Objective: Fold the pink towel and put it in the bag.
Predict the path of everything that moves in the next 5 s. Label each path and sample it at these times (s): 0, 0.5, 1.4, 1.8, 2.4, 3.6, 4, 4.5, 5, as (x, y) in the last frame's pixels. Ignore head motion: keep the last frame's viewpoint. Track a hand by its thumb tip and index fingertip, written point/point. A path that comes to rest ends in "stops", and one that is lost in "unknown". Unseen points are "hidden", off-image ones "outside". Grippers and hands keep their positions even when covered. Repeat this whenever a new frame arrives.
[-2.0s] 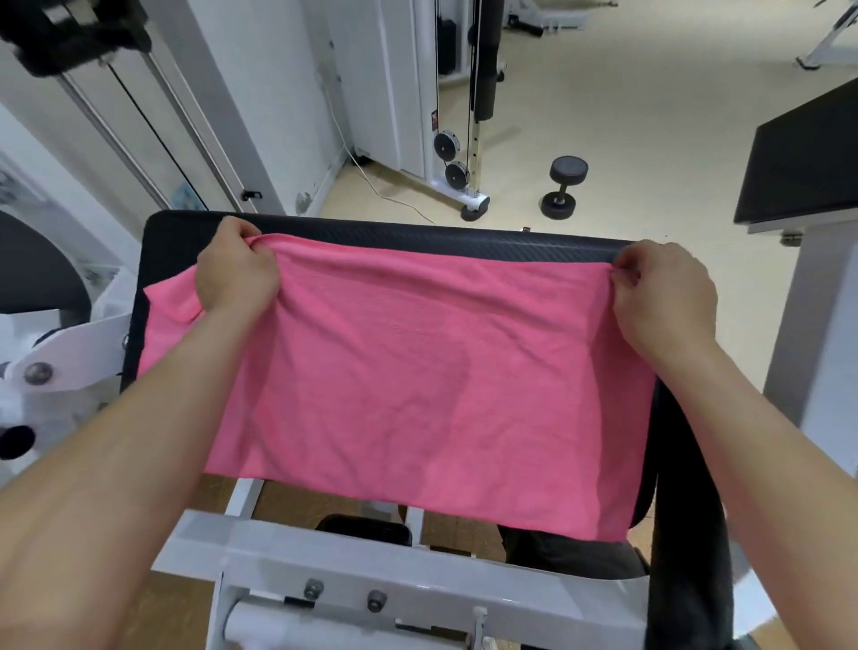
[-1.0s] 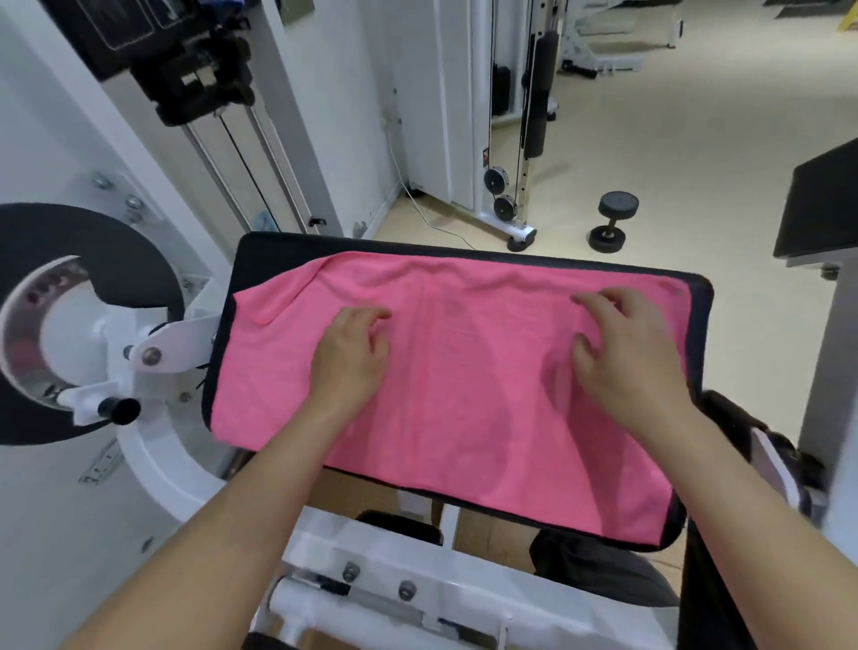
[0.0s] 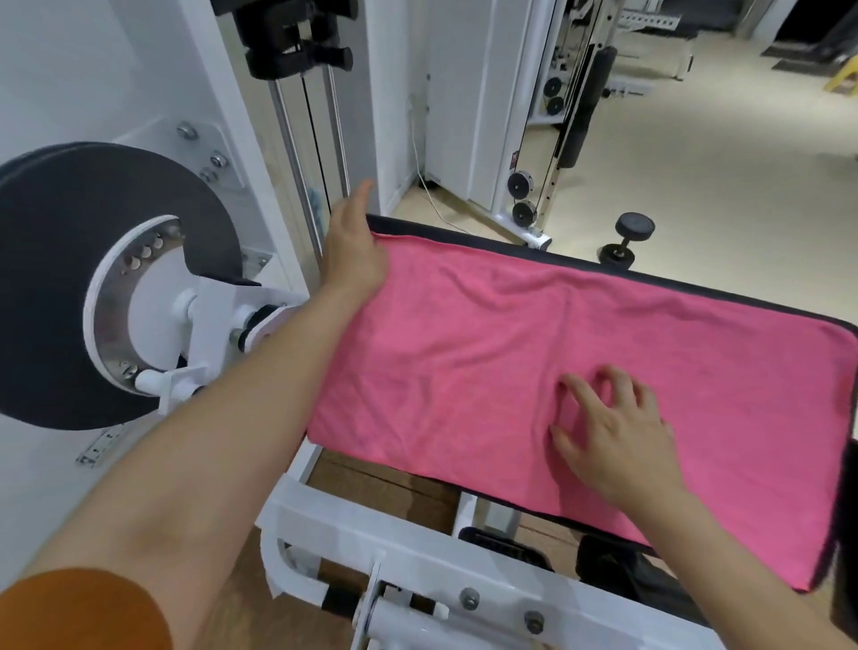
pink towel: (570, 389) (560, 389) (608, 409) (700, 446) outside outside outside outside outside
left hand: (366, 243)/(373, 189) (328, 412)/(312, 395) (472, 446)/(476, 441) (674, 564)/(683, 497) outside outside outside outside outside
right hand: (552, 426)/(565, 379) (619, 446)/(629, 399) (727, 536)/(761, 512) (750, 534)/(772, 460) outside outside outside outside outside

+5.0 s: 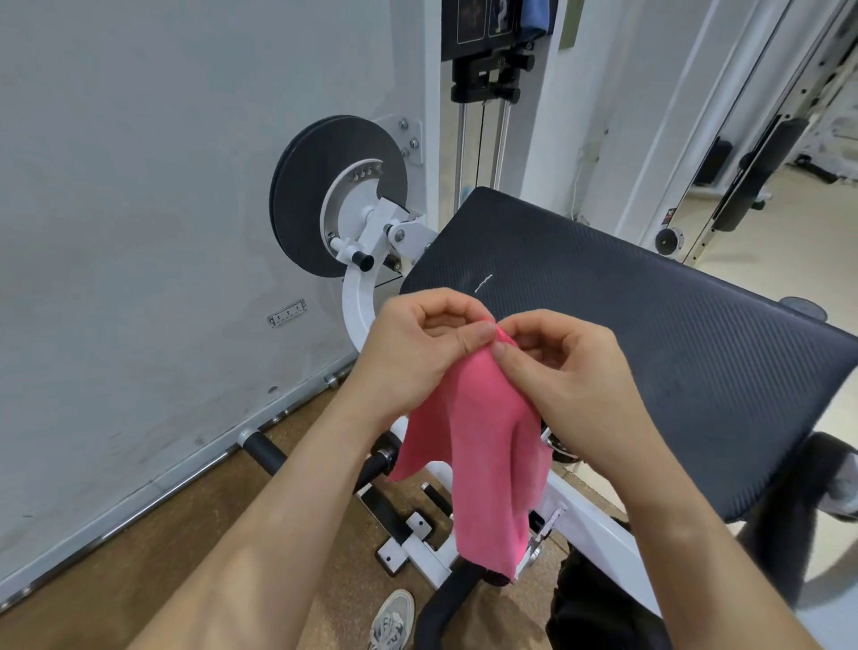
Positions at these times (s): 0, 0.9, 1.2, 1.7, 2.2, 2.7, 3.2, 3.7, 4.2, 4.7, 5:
pink towel: (485, 449) (489, 398) (507, 402) (502, 374) (518, 371) (528, 372) (569, 409) (583, 419) (566, 408) (547, 355) (587, 376)
left hand: (495, 332)/(493, 326) (374, 291)/(380, 285) (384, 293)/(394, 281) (379, 285)/(391, 279) (385, 280)/(395, 275) (414, 284)/(421, 271) (513, 363)/(531, 323) (601, 323)/(610, 315) (621, 321)/(588, 296) (547, 283)/(530, 281) (545, 321)/(502, 312)
right hand: (487, 347)/(483, 337) (566, 381)/(578, 388) (602, 367)/(605, 370) (598, 367)/(614, 368) (640, 322)/(659, 332) (667, 335)/(693, 320) (677, 340)/(677, 323) (608, 317)/(624, 309) (594, 313)/(622, 284) (639, 306)/(641, 264) (660, 329)/(638, 292)

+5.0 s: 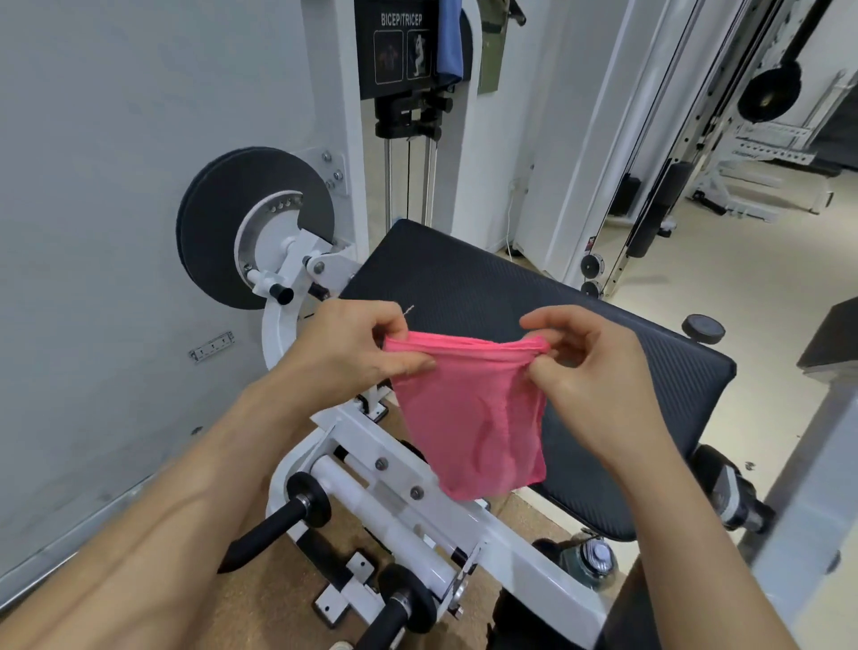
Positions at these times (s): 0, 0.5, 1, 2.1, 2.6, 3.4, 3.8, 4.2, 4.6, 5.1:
pink towel: (476, 413) (464, 451) (572, 398) (519, 372) (548, 352) (549, 416) (549, 412) (553, 410) (555, 411) (539, 363)
left hand: (437, 359)/(394, 352) (461, 387)/(450, 330) (502, 476)/(495, 462) (447, 418)/(428, 381) (548, 366)/(524, 309) (536, 443)/(518, 437) (514, 377)/(506, 386) (508, 379)/(501, 384) (523, 391)/(520, 343) (507, 344)/(509, 340)
right hand: (541, 364)/(516, 329) (466, 377)/(482, 405) (620, 296)/(611, 309) (509, 387)/(495, 344) (555, 326)/(539, 329) (550, 363)/(540, 367) (561, 359)/(557, 363) (552, 369)/(546, 353) (548, 374)/(548, 365) (566, 347)/(556, 342)

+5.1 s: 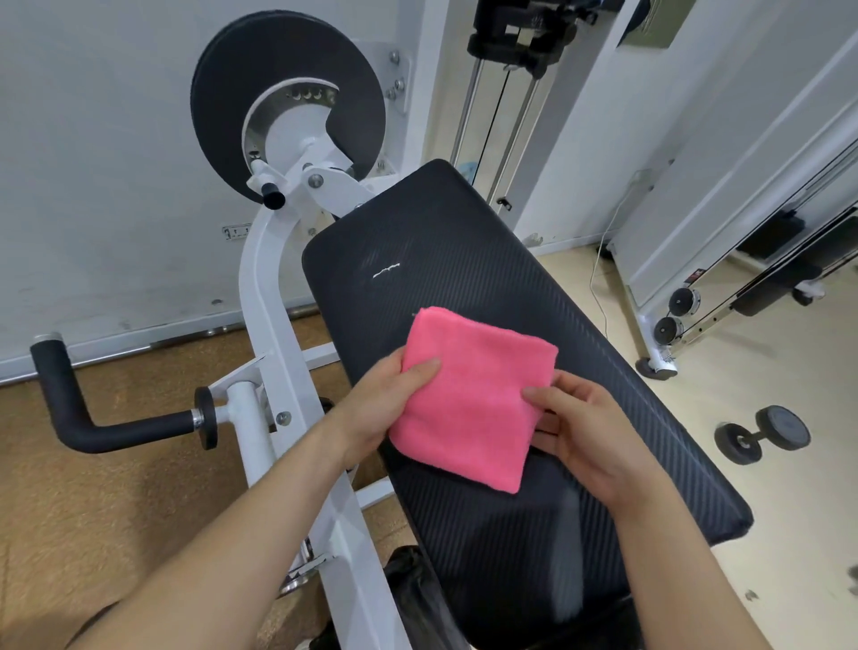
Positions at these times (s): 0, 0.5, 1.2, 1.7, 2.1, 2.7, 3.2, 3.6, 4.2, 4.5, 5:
pink towel: (472, 398) (460, 423) (477, 395) (489, 378) (457, 415) (449, 493) (468, 591) (455, 638) outside (464, 622) (462, 554)
black backpack: (422, 603) (422, 603) (422, 603) (422, 603) (422, 603) (422, 603) (422, 603) (422, 603) outside outside outside
left hand: (440, 358)/(450, 353) (437, 406)/(420, 403) (468, 439)/(489, 391) (515, 540)/(570, 471) (525, 418)/(505, 409) (335, 414)/(321, 448) (384, 548)/(362, 584) outside outside outside outside
right hand: (517, 394)/(511, 382) (487, 418)/(519, 386) (467, 388)/(479, 396) (526, 387)/(512, 398) (451, 499)/(472, 424) (316, 546)/(331, 533) outside outside outside outside outside

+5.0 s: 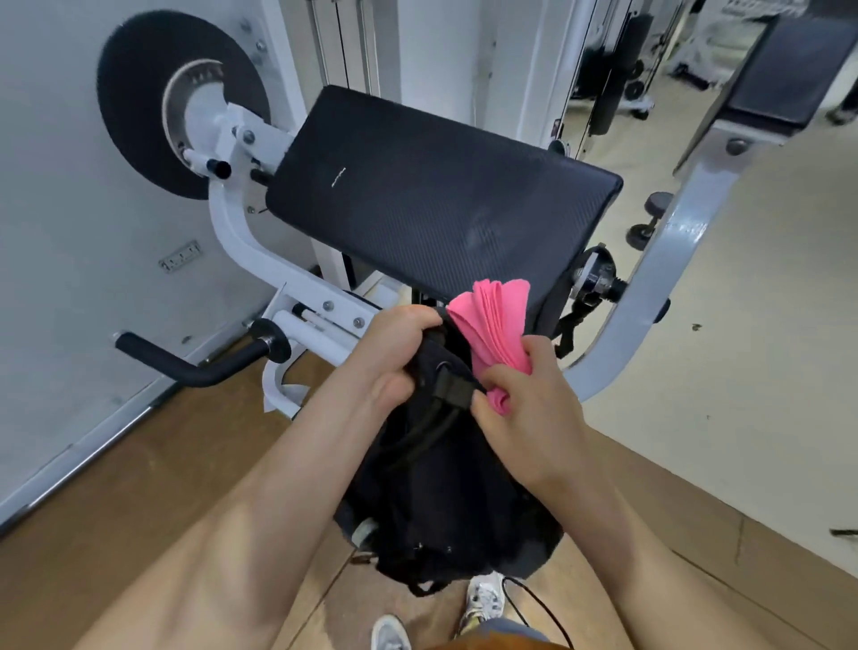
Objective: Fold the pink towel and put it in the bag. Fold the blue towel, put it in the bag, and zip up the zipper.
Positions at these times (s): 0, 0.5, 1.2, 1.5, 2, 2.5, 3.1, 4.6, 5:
pink towel: (492, 332) (450, 319) (520, 362) (477, 405) (467, 427) (457, 449) (457, 449) hidden hidden
black backpack: (449, 476) (472, 495) (456, 465) (452, 469) (450, 469) (466, 478) (491, 467) hidden hidden
left hand: (443, 331)/(450, 323) (447, 346)/(454, 368) (406, 319)/(428, 330) (413, 310)/(429, 327) (394, 313)/(416, 327) (380, 386)/(371, 395) (491, 399)/(510, 406) (679, 109)/(686, 97) outside
right hand: (474, 392)/(485, 389) (437, 370)/(448, 382) (555, 380)/(527, 330) (498, 395)/(468, 366) (456, 382)/(438, 384) (471, 471)/(498, 481) (641, 390)/(633, 398) (712, 7)/(682, 24) outside

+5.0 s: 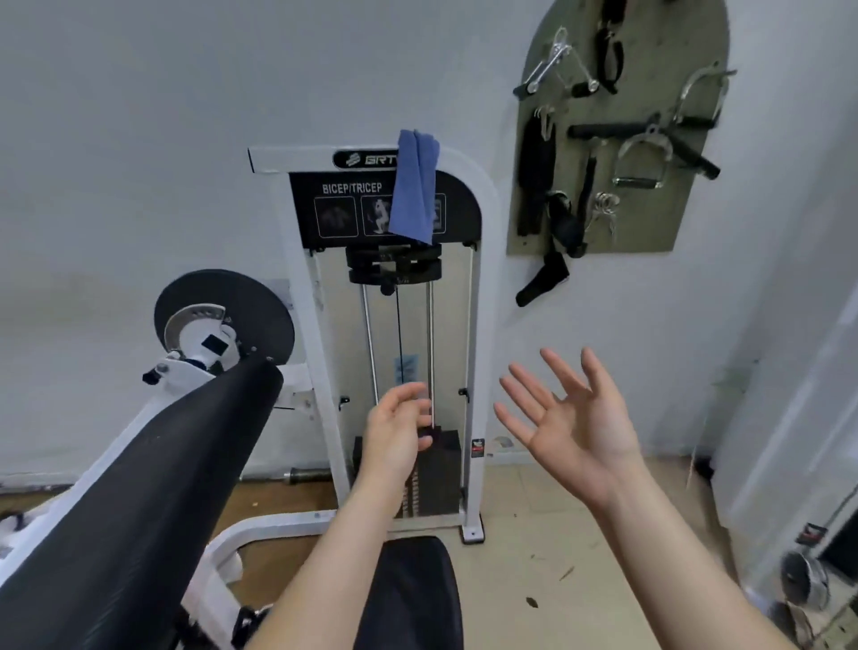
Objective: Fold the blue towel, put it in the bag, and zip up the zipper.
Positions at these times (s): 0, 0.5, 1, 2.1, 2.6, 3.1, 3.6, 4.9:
blue towel: (414, 185) (414, 185) (451, 254) outside outside hidden hidden outside
left hand: (414, 400)/(428, 384) (405, 262)/(413, 254) (455, 280)/(463, 281) (359, 588)/(344, 586) outside unknown
right hand: (575, 348)/(535, 347) (447, 256)/(446, 248) (454, 250)/(445, 252) (364, 617)/(344, 626) outside outside unknown

